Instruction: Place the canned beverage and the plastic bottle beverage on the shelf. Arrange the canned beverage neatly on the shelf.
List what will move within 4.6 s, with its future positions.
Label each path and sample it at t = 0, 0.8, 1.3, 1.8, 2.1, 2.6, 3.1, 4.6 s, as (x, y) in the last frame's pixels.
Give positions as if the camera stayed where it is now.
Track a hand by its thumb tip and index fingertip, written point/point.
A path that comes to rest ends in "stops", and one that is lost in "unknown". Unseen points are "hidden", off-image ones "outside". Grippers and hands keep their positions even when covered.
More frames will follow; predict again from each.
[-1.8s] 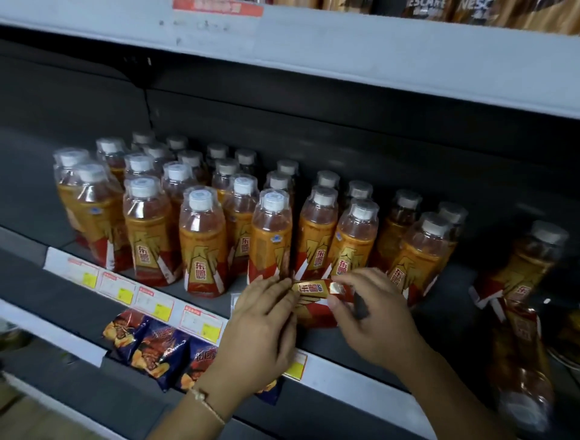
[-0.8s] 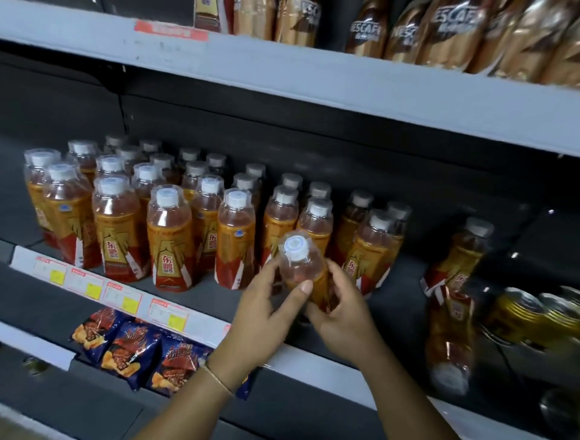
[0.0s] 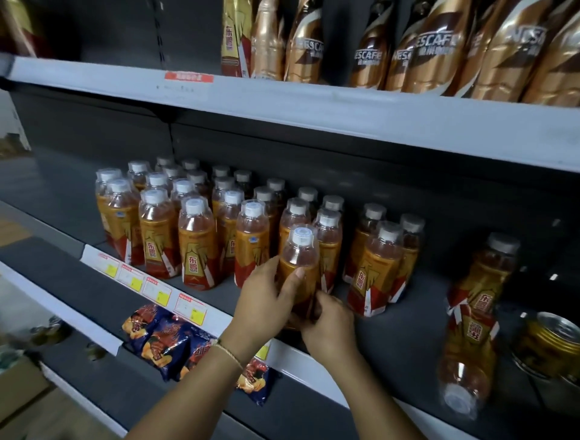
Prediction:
amber plastic drink bottle: (298, 272) (284, 256) (283, 262) stops
amber plastic drink bottle: (469, 358) (469, 358) (469, 358) (456, 364) (442, 350) (443, 304) (425, 289) (416, 282)
left hand: (301, 267)/(296, 267) (288, 268)/(297, 260) (410, 318)/(424, 297) (415, 343)/(420, 315) (426, 327)/(418, 293) (425, 325)/(402, 278) (404, 337)/(403, 294) (409, 356)/(419, 325)
right hand: (290, 316)/(303, 296) (321, 295)/(319, 292) (491, 336)/(470, 301) (468, 370)/(433, 321) (449, 364)/(431, 319) (426, 333)/(436, 287) (408, 321)/(421, 296) (476, 348)/(467, 316)

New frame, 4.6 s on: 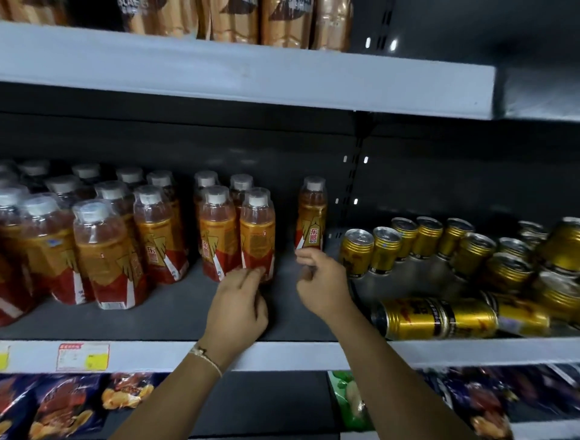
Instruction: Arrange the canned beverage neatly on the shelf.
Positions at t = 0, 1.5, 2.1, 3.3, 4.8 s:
gold drink can: (408, 319) (428, 319) (443, 309) (488, 318) outside
gold drink can: (469, 318) (451, 311) (453, 309) (453, 301) (451, 295)
left hand: (256, 301)/(261, 272) (424, 345)/(401, 292) (418, 319)/(398, 266) (414, 271)/(401, 276) (411, 269)/(400, 271)
right hand: (306, 274)/(299, 251) (426, 337)/(407, 287) (424, 333)/(409, 270) (429, 314)/(418, 273) (446, 314)/(437, 279)

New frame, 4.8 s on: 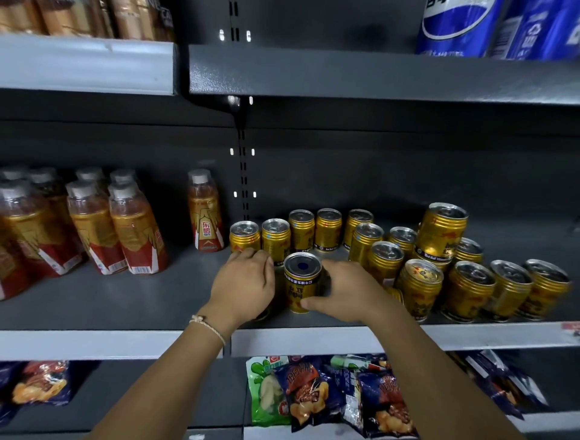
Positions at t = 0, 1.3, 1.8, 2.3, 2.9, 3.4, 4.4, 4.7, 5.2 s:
gold drink can: (392, 298) (392, 298) (392, 298) (376, 303) (351, 281) (344, 278) (333, 269) (330, 269) (336, 265)
left hand: (267, 257)/(267, 260) (267, 257)/(267, 256) (268, 258)/(268, 256) (307, 267)/(313, 240) (309, 266)/(308, 243) (309, 268)/(306, 239) (308, 267)/(296, 230) (308, 267)/(300, 233) (310, 266)/(303, 238)
right hand: (299, 301)/(306, 267) (283, 287)/(293, 253) (302, 285)/(314, 231) (361, 312)/(346, 270) (331, 294)/(338, 255) (333, 293)/(328, 255) (326, 286)/(315, 246) (322, 279)/(314, 232) (399, 211)/(413, 182)

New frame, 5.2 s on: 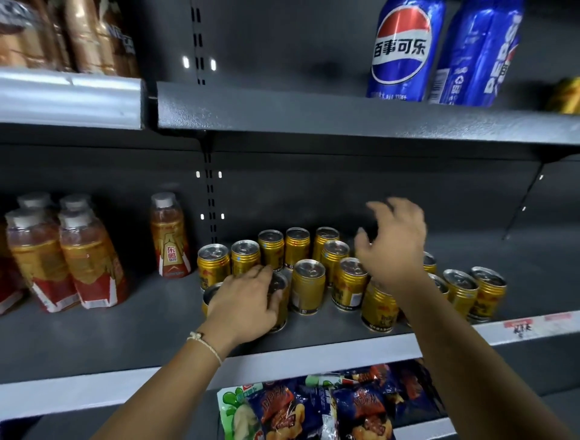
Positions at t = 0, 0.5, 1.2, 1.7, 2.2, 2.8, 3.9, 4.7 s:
gold drink can: (395, 244) (391, 242) (341, 292) (331, 306) (310, 301) stops
gold drink can: (214, 266) (214, 266) (214, 266) (214, 266) (214, 266) (216, 267) (227, 248) (208, 242)
gold drink can: (246, 259) (246, 259) (246, 259) (246, 259) (246, 259) (238, 262) (236, 260) (228, 261)
left hand: (282, 287)/(273, 259) (290, 296)/(275, 261) (286, 296)/(274, 261) (290, 296)/(276, 260) (237, 251)/(247, 245) (207, 282)/(206, 243) (229, 265)/(217, 252) (215, 327)/(218, 265)
right hand: (362, 229)/(373, 202) (377, 241)/(408, 206) (323, 294)/(350, 243) (315, 309)/(343, 263) (286, 260)/(295, 240) (241, 262)/(233, 240) (243, 251)/(248, 235) (224, 257)/(245, 238)

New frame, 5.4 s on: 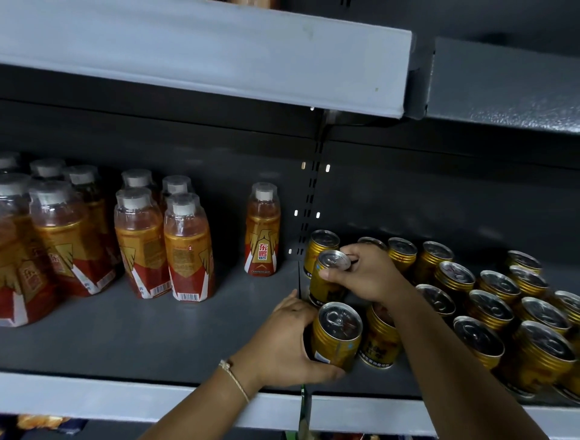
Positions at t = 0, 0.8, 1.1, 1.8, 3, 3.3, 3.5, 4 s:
gold drink can: (335, 337) (334, 339) (334, 342) (329, 325) (330, 304) (332, 297) stops
gold drink can: (381, 337) (381, 337) (381, 337) (381, 337) (381, 337) (381, 337) (382, 329) (359, 339)
left hand: (347, 370)/(342, 323) (345, 380)/(339, 324) (312, 368)/(308, 310) (335, 359)/(323, 324) (339, 331)/(316, 309) (322, 327)/(310, 304) (314, 338)/(313, 323) (294, 348)/(298, 328)
right hand: (320, 275)/(330, 259) (336, 246)/(345, 241) (341, 321)/(330, 289) (312, 313)/(345, 313) (327, 311)/(335, 264) (376, 296)/(367, 276) (375, 332)/(367, 284) (356, 362)/(370, 289)

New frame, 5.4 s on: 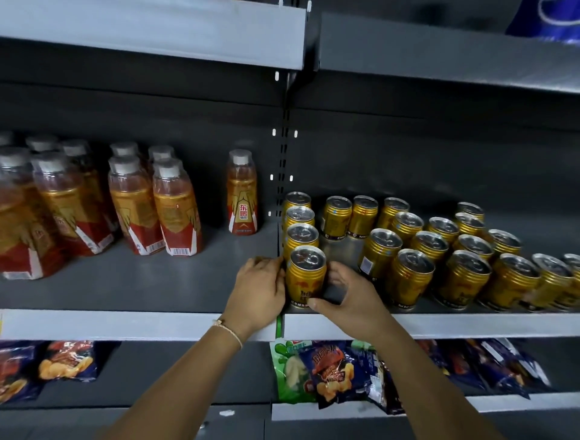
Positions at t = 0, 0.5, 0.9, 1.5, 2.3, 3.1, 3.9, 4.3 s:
left hand: (280, 270)/(284, 263) (276, 269)/(281, 246) (283, 258)/(277, 242) (281, 259)/(279, 243) (330, 264)/(313, 231) (337, 247)/(317, 240) (323, 241)/(314, 227) (324, 241)/(315, 227)
right hand: (309, 301)/(320, 262) (340, 220)/(336, 196) (329, 212)/(333, 190) (310, 204)/(331, 197) (317, 205)/(333, 196) (369, 226)/(368, 220) (343, 225)/(377, 231) (359, 254)/(356, 226)

